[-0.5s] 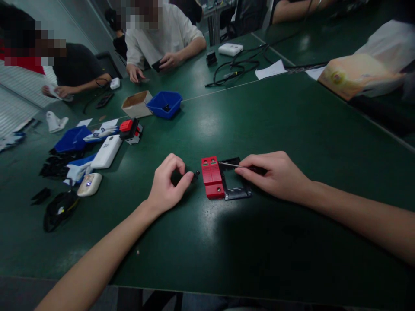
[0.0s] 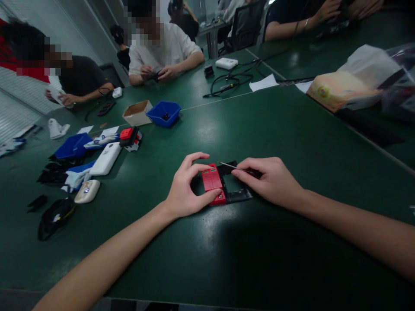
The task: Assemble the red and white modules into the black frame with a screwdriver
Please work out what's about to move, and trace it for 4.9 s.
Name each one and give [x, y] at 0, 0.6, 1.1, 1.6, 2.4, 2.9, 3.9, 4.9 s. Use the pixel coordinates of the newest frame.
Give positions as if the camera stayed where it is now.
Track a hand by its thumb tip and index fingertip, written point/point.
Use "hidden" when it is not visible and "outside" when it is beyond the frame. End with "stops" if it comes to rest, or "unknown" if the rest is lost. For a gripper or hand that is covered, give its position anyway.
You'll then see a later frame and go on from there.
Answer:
red module: [213, 183] [213, 193] [214, 194] [212, 192] [212, 188] [209, 194] [209, 188] [217, 191]
black plastic frame: [235, 183] [235, 183] [230, 187] [229, 188] [229, 188] [230, 187] [232, 185] [230, 175]
thin screwdriver: [246, 171] [238, 160] [233, 173] stops
left hand: [218, 191]/[213, 172] [223, 213]/[218, 183] [222, 217]/[218, 186] [217, 208]/[217, 181] [217, 201]/[216, 174] [217, 210]/[212, 178] [210, 198]/[203, 175] [216, 202]/[216, 176]
right hand: [233, 172]/[235, 178] [239, 167]/[234, 164] [237, 172]/[229, 169] [241, 180]/[227, 180] [237, 177]/[226, 178] [236, 177]/[228, 181] [236, 176]/[232, 179] [241, 176]/[234, 154]

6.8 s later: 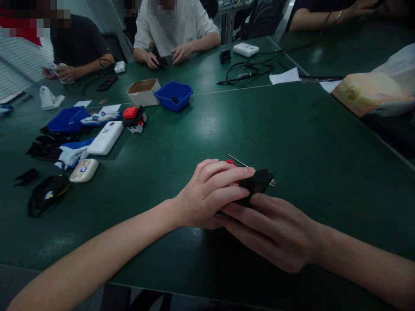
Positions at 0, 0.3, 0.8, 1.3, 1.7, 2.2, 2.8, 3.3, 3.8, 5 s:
red module: [230, 163] [230, 163] [229, 174] [227, 174] [229, 177] [231, 177] stops
black plastic frame: [253, 185] [233, 173] [228, 176] [227, 178] [231, 182] stops
left hand: [237, 217]/[248, 200] [233, 205]/[231, 156] [231, 203]/[230, 155] [233, 204]/[231, 159] [237, 208]/[230, 161] [241, 210]/[229, 163] [239, 207]/[229, 166] [238, 208]/[230, 167] [236, 208]/[229, 168] [231, 212]/[226, 168]
right hand: [243, 232]/[222, 225] [242, 228]/[220, 218] [241, 210]/[227, 197] [238, 207]/[225, 188] [236, 202]/[231, 177] [234, 202]/[234, 165] [233, 203]/[231, 170] [238, 208]/[232, 169] stops

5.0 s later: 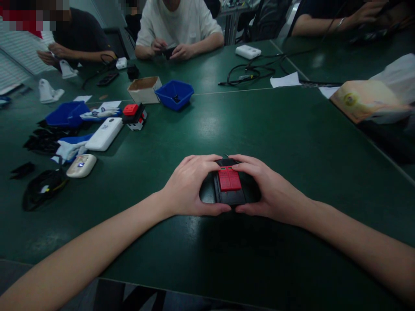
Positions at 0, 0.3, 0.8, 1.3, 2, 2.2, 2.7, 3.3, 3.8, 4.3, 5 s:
red module: [229, 180] [229, 179] [230, 183] [230, 187] [230, 189] [227, 186] [223, 168] [198, 132] [206, 145] [197, 159] [202, 158]
black plastic frame: [230, 185] [229, 184] [228, 183] [229, 185] [230, 185] [230, 183] [227, 169] [185, 143] [197, 158] [207, 165] [207, 150]
thin screwdriver: [236, 162] [236, 162] [236, 162] [236, 162] [236, 162] [236, 162] [236, 162] [236, 162] [262, 169] [269, 169] [269, 169]
small black mounting clip: hidden hidden hidden hidden hidden hidden hidden [200, 172] [206, 187] [223, 183] [227, 173]
left hand: [227, 212]/[223, 168] [229, 212]/[228, 168] [225, 216]/[235, 171] [224, 214]/[238, 174] [225, 216]/[237, 175] [227, 219]/[234, 171] [218, 186]/[218, 155] [185, 141]/[196, 141] [183, 141]/[202, 140] [193, 154]/[206, 147] [201, 158]/[204, 139]
right hand: [234, 208]/[231, 169] [234, 207]/[231, 162] [234, 210]/[231, 157] [234, 207]/[232, 153] [238, 200]/[234, 153] [241, 200]/[240, 152] [239, 188]/[241, 150] [211, 190]/[202, 175] [209, 190]/[208, 189] [227, 190]/[222, 181] [237, 179]/[228, 174]

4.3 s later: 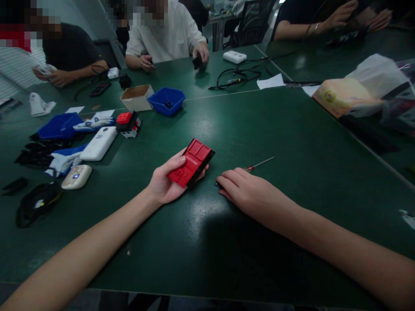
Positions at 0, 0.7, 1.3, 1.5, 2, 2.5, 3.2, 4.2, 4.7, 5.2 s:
red module: [191, 162] [195, 161] [201, 166] [208, 172] [213, 175] [213, 177] [214, 175] [215, 171] [215, 170] [215, 168]
black plastic frame: [200, 168] [200, 153] [193, 155] [199, 161] [202, 166] [204, 167] [204, 168] [202, 165] stops
small black mounting clip: [218, 184] [221, 173] [218, 180] [218, 182] [212, 191] [212, 193] [211, 190] [214, 188] stops
left hand: [186, 158]/[199, 150] [194, 161]/[197, 142] [199, 171]/[200, 147] [207, 180]/[205, 153] [217, 197]/[213, 153] [217, 195]/[214, 155] [218, 195]/[215, 156] [221, 203]/[213, 151] [219, 199]/[210, 149] [216, 196]/[210, 149]
right hand: [222, 190]/[218, 182] [231, 179]/[223, 175] [225, 182]/[221, 182] [226, 183]/[222, 183] [224, 189]/[218, 190] [224, 192]/[217, 193] [223, 190]/[219, 192] [227, 190]/[219, 190] [226, 192]/[214, 195] [227, 189]/[215, 191]

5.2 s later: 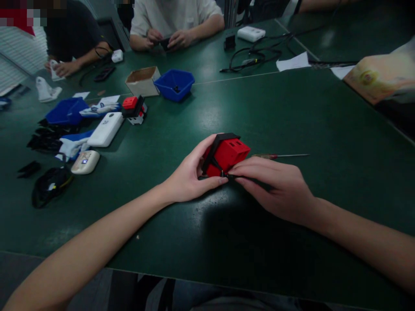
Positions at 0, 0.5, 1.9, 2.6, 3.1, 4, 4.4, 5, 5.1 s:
red module: [228, 155] [230, 157] [228, 156] [224, 152] [224, 152] [223, 154] [222, 155] [214, 158] [211, 156]
black plastic frame: [215, 150] [215, 151] [213, 151] [210, 146] [210, 146] [209, 147] [208, 148] [201, 150] [199, 147]
thin screwdriver: [274, 156] [274, 156] [274, 156] [274, 156] [274, 156] [274, 156] [274, 156] [274, 156] [308, 156]
small black mounting clip: [228, 175] [228, 175] [228, 173] [229, 167] [228, 166] [228, 167] [226, 169] [216, 162] [213, 157]
left hand: [228, 186]/[223, 135] [228, 185]/[224, 135] [227, 183]/[224, 136] [228, 175]/[220, 134] [227, 177]/[219, 134] [227, 175]/[217, 136] [225, 175]/[216, 136] [223, 162]/[212, 146] [221, 158]/[210, 146]
right hand: [241, 178]/[228, 180] [242, 177]/[230, 180] [239, 175]/[231, 175] [238, 168]/[234, 166] [238, 167]/[234, 164] [234, 169]/[233, 162] [234, 171]/[229, 172] [245, 163]/[237, 155] [252, 160]/[245, 157]

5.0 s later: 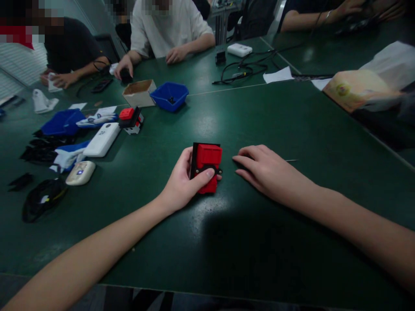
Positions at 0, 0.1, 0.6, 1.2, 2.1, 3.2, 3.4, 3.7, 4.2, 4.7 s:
thin screwdriver: [289, 160] [296, 162] [254, 158] [250, 177] [249, 187] [252, 186] [252, 182] [252, 182] stops
small black mounting clip: [210, 170] [207, 166] [205, 161] [207, 162] stops
left hand: [217, 170]/[206, 155] [214, 166]/[204, 154] [212, 162]/[201, 152] [211, 163]/[200, 153] [214, 164]/[201, 152] stops
right hand: [239, 170]/[231, 163] [245, 167]/[239, 164] [258, 166]/[245, 160] [287, 203]/[277, 182] [266, 196]/[250, 187] [266, 191]/[252, 187] [269, 191]/[251, 191] [266, 196]/[251, 189] [266, 195]/[250, 193] [264, 188]/[251, 181]

